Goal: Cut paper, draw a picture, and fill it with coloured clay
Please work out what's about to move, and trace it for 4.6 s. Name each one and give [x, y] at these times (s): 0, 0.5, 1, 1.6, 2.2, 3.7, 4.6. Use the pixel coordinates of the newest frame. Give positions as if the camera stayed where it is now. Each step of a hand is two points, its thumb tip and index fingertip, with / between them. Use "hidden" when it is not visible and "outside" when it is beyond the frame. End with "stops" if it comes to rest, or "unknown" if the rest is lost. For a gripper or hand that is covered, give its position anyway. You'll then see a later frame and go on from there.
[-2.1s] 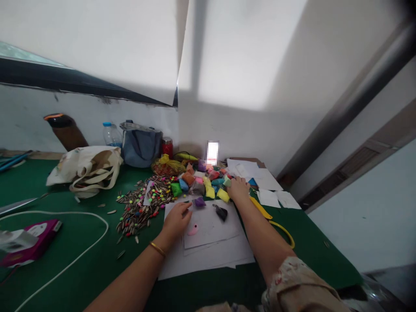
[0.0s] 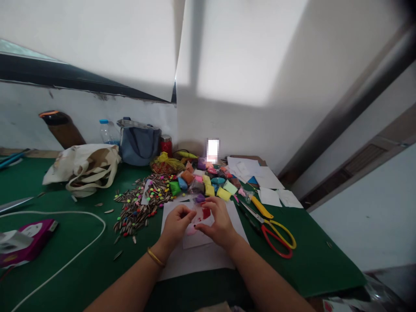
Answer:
bag of red clay: [205, 212] [199, 208] [203, 210] [204, 207] [201, 212] [221, 202] [221, 200]
bag of black clay: [221, 211] [221, 211] [221, 211] [221, 211] [221, 211] [234, 200] [235, 204]
left hand: [197, 212]/[192, 218] [198, 215]/[195, 220] [196, 218]/[203, 213] [194, 212]/[200, 213] [200, 216]/[201, 219] [192, 209]/[192, 210] [195, 209]/[196, 206]
right hand: [194, 228]/[201, 209] [203, 216]/[203, 219] [201, 218]/[201, 223] [204, 211]/[205, 199] [203, 214]/[200, 206] [219, 202]/[218, 199] [206, 215]/[200, 209]

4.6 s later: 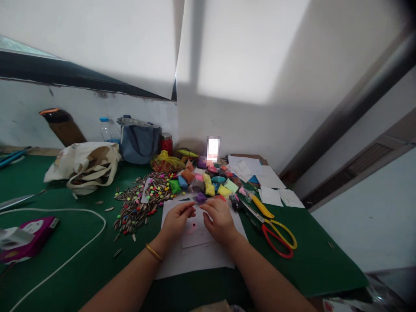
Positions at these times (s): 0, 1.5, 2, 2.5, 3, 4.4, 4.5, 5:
small red clay piece: [192, 208] [188, 205] [188, 205] [189, 206] [187, 209] [191, 208] [191, 207] [187, 202]
right hand: [206, 214]/[200, 207] [204, 248]/[199, 208] [200, 249]/[196, 210] [198, 235]/[197, 209] [201, 219]/[201, 208] [204, 216]/[202, 209] stops

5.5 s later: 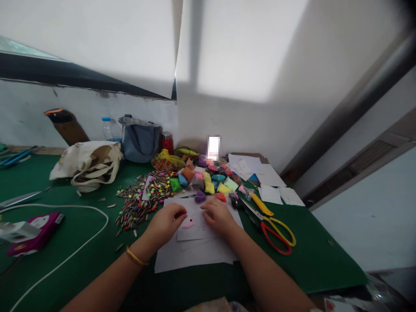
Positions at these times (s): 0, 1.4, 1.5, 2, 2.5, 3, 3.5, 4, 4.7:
bag of red clay: [220, 198] [220, 198] [220, 198] [220, 198] [225, 193] [224, 194] [226, 198] [211, 204] [207, 209]
small red clay piece: [186, 214] [183, 226] stops
left hand: [185, 215]/[187, 215] [178, 225]/[186, 221] [177, 226]/[187, 222] [184, 231]/[188, 214] [187, 252]/[194, 215] [183, 242]/[193, 214] [187, 248]/[190, 210] [189, 217]/[189, 207] [193, 209]/[197, 208]
right hand: [204, 214]/[200, 208] [205, 214]/[200, 211] [207, 213]/[200, 211] [212, 214]/[201, 209] [216, 210]/[206, 204] [216, 205]/[211, 198] [226, 198]/[225, 195] [209, 207]/[210, 201] [202, 211]/[202, 207]

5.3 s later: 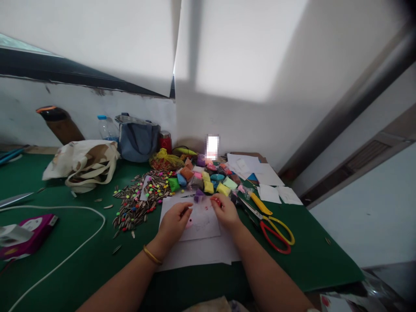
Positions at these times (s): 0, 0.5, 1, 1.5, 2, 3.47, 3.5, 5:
bag of red clay: [216, 202] [221, 202] [226, 202] stops
bag of purple clay: [199, 197] [199, 197] [195, 198] [199, 210] [201, 209] [205, 206] [205, 206] [201, 211]
left hand: [190, 209]/[192, 206] [184, 207]/[187, 202] [186, 206]/[186, 202] [190, 208]/[189, 211] [188, 206]/[186, 212] [186, 220]/[195, 218] [186, 220]/[194, 219] [193, 213]/[188, 210]
right hand: [213, 201]/[211, 200] [211, 202]/[204, 193] [197, 202]/[193, 195] [197, 217]/[195, 202] [198, 218]/[199, 202] [201, 211]/[202, 200] [201, 211]/[202, 200] [202, 213]/[198, 208]

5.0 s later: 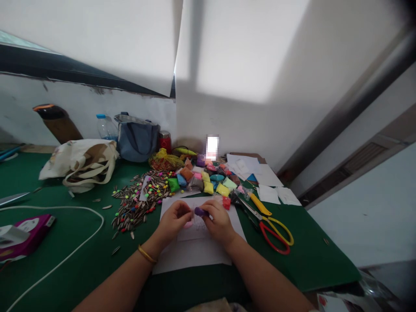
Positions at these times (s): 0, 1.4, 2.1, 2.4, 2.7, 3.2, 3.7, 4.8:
left hand: [193, 213]/[189, 210] [191, 213]/[196, 212] [194, 218]/[196, 216] [192, 215]/[193, 216] [192, 215]/[195, 216] [191, 214]/[194, 212] stops

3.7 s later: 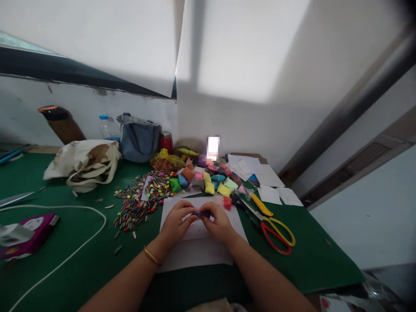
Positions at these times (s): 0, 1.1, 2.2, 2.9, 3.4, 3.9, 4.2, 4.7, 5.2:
right hand: [203, 216]/[200, 212] [202, 216]/[202, 208] [197, 219]/[199, 213] [195, 222]/[196, 215] [199, 221]/[199, 218] [199, 218]/[200, 213] [199, 216]/[200, 212] stops

